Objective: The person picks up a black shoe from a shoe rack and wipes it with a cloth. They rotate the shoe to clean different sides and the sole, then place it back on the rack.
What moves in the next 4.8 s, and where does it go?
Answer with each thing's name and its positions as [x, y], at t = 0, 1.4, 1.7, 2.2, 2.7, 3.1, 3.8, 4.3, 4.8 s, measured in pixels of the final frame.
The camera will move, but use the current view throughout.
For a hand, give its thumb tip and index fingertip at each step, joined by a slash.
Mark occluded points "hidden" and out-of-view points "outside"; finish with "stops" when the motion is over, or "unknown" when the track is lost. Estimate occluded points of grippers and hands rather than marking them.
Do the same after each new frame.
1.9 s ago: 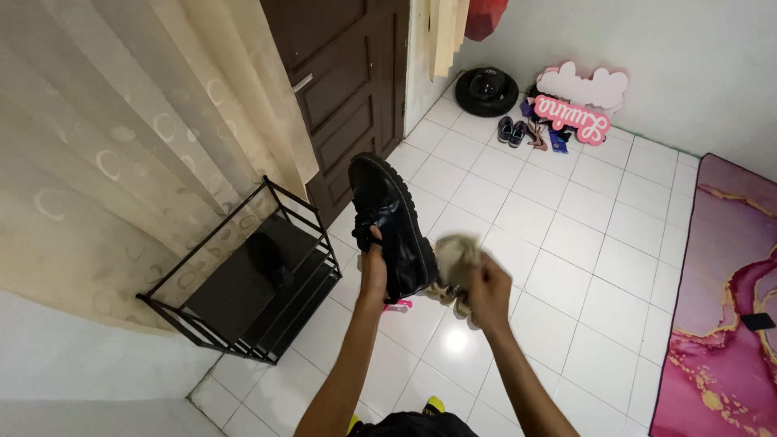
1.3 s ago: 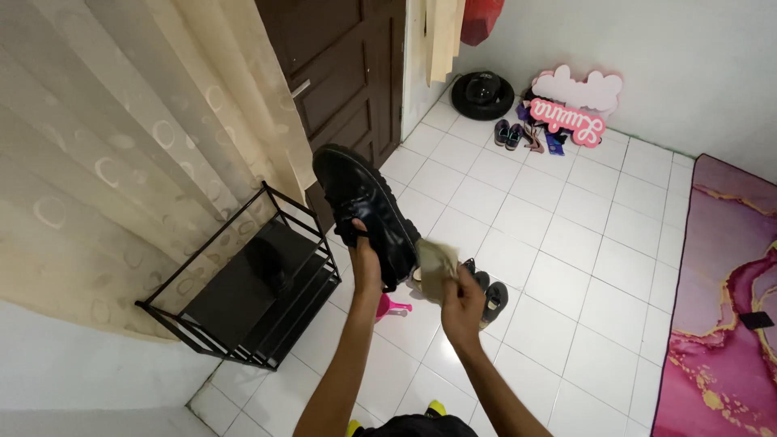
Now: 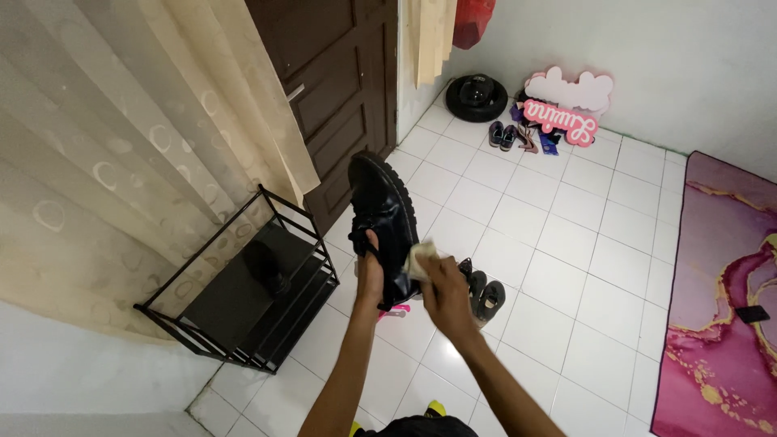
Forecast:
black lace-up shoe: [384, 226] [416, 254] [423, 257] [413, 257] [401, 246] [401, 243] [413, 250] [397, 258] [403, 262]
pale yellow cloth: [421, 259] [444, 223] [454, 236] [444, 261] [430, 236] [428, 236] [443, 246] [441, 251] [433, 216]
left hand: [372, 224]/[364, 235] [411, 254]/[400, 251] [420, 251]/[411, 245] [403, 255]/[400, 258] [390, 232]/[381, 241] [397, 238]/[381, 249] [371, 251]/[388, 235] [371, 246]/[371, 246] [384, 240]/[377, 234]
right hand: [423, 278]/[415, 261] [452, 243]/[446, 218] [458, 252]/[457, 230] [454, 276]/[443, 259] [434, 256]/[427, 230] [439, 257]/[429, 233] [446, 265]/[438, 239] [444, 261]/[434, 262] [435, 217]/[427, 227]

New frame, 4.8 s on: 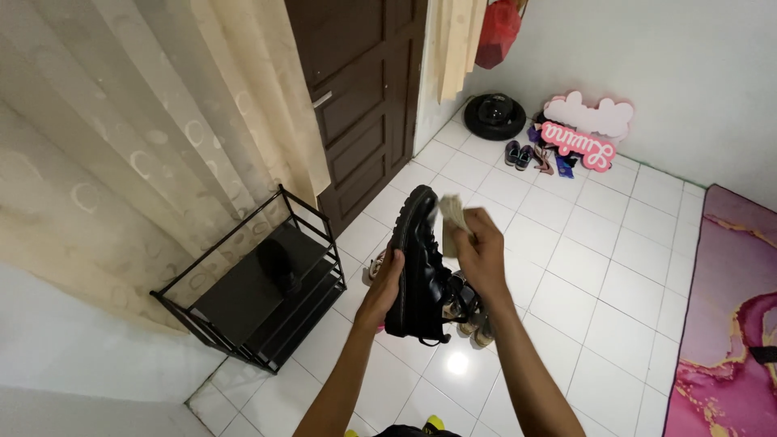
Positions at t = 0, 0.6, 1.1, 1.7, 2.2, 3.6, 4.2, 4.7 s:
black lace-up shoe: [418, 265] [423, 264] [424, 266] [426, 267] [419, 267] [421, 278] [414, 268] [405, 244]
pale yellow cloth: [452, 221] [446, 199] [427, 201] [443, 186] [418, 228] [428, 206] [405, 222] [435, 249]
left hand: [402, 241]/[393, 237] [409, 244]/[401, 229] [412, 247]/[404, 230] [417, 257]/[411, 231] [411, 260]/[410, 234] [409, 255]/[402, 238] [404, 225]/[396, 228] [395, 230]/[377, 214]
right hand: [453, 223]/[445, 232] [452, 220]/[443, 207] [439, 223]/[424, 199] [452, 204]/[441, 184] [424, 250]/[411, 228] [448, 213]/[426, 202] [414, 237]/[404, 222] [442, 258]/[441, 259]

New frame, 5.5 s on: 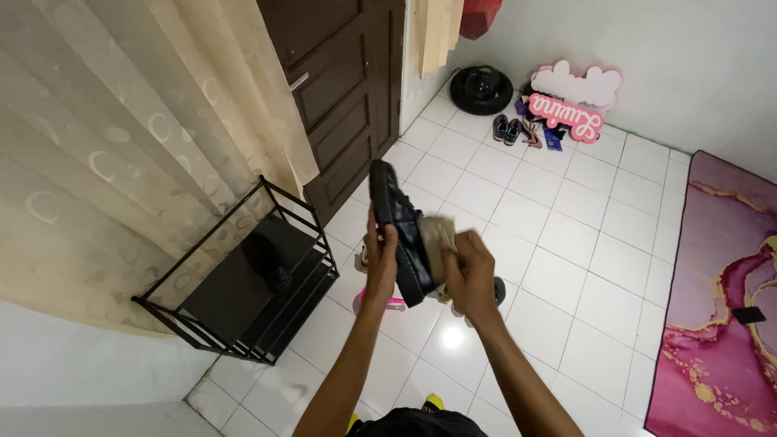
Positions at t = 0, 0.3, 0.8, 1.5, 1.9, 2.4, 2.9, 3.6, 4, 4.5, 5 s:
black lace-up shoe: [402, 232] [405, 223] [400, 238] [389, 233] [400, 236] [399, 238] [387, 236] [390, 238] [388, 232] [383, 230] [384, 220]
pale yellow cloth: [436, 244] [415, 245] [433, 252] [423, 249] [403, 257] [402, 264] [414, 273] [434, 249] [413, 256] [423, 248] [406, 253]
left hand: [392, 221]/[373, 205] [395, 223]/[376, 207] [389, 235]/[365, 228] [378, 235]/[357, 240] [380, 247]/[367, 248] [381, 244]/[363, 251] [375, 235]/[352, 240] [355, 228]/[356, 236] [401, 231]/[376, 227] [385, 220]/[365, 232] [403, 219]/[362, 230]
right hand: [443, 247]/[445, 260] [418, 273]/[410, 257] [443, 269]/[432, 255] [432, 270]/[423, 255] [408, 283]/[398, 263] [411, 287]/[398, 266] [420, 289]/[411, 278] [447, 265]/[433, 251] [414, 280]/[407, 255] [434, 272]/[422, 249] [410, 276]/[402, 254]

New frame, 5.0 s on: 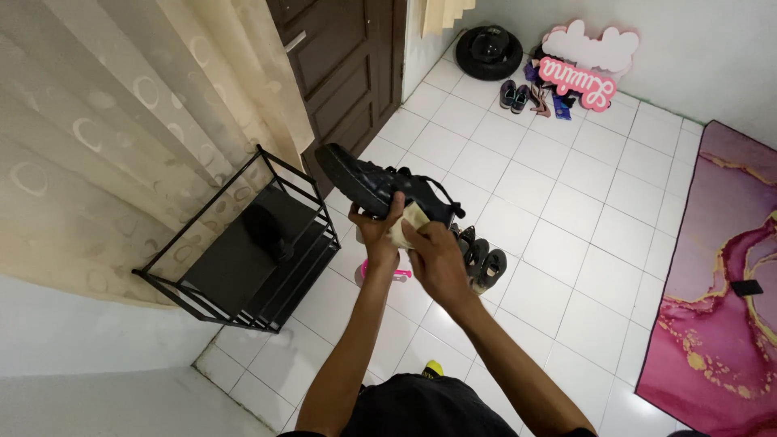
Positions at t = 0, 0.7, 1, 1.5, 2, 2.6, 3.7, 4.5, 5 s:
black lace-up shoe: [384, 191] [384, 196] [384, 203] [381, 209] [384, 213] [394, 208] [400, 206] [397, 195] [398, 209]
pale yellow cloth: [407, 226] [414, 247] [419, 207] [460, 227] [418, 253] [415, 240] [427, 258] [417, 239] [450, 228]
left hand: [404, 190]/[361, 202] [399, 195]/[360, 203] [402, 199]/[364, 206] [376, 203]/[354, 206] [382, 192]/[362, 191] [375, 193]/[366, 196] [378, 208]/[401, 213] [383, 208]/[375, 204] [407, 225]/[374, 191]
right hand: [410, 249]/[402, 227] [420, 265]/[411, 250] [431, 230]/[419, 210] [469, 239]/[460, 220] [424, 276]/[417, 261] [422, 264]/[412, 249] [428, 267]/[421, 256] [418, 254]/[411, 234] [455, 246]/[444, 226]

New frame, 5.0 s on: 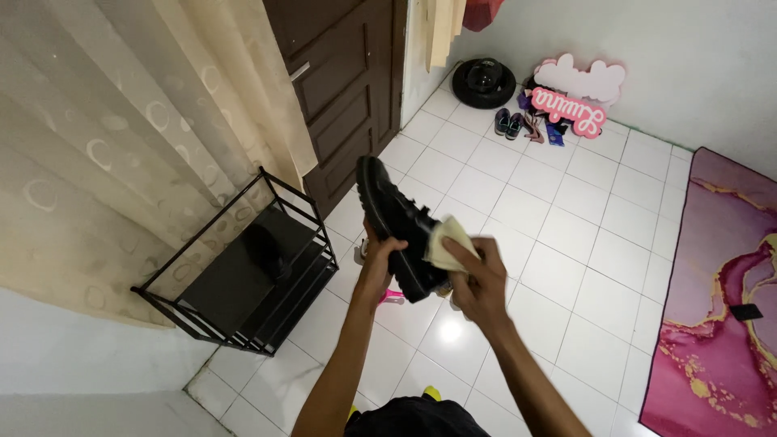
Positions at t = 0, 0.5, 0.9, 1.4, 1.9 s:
black lace-up shoe: [399, 227] [423, 252] [420, 226] [426, 253] [422, 259]
pale yellow cloth: [449, 244] [424, 171] [399, 234] [443, 172] [427, 201]
left hand: [408, 242]/[376, 210] [430, 251]/[402, 211] [416, 261]/[407, 227] [432, 260]/[408, 216] [425, 266]/[407, 225]
right hand: [454, 261]/[443, 242] [431, 186]/[419, 169] [406, 252]/[393, 233] [444, 181]/[433, 177] [437, 220]/[432, 195]

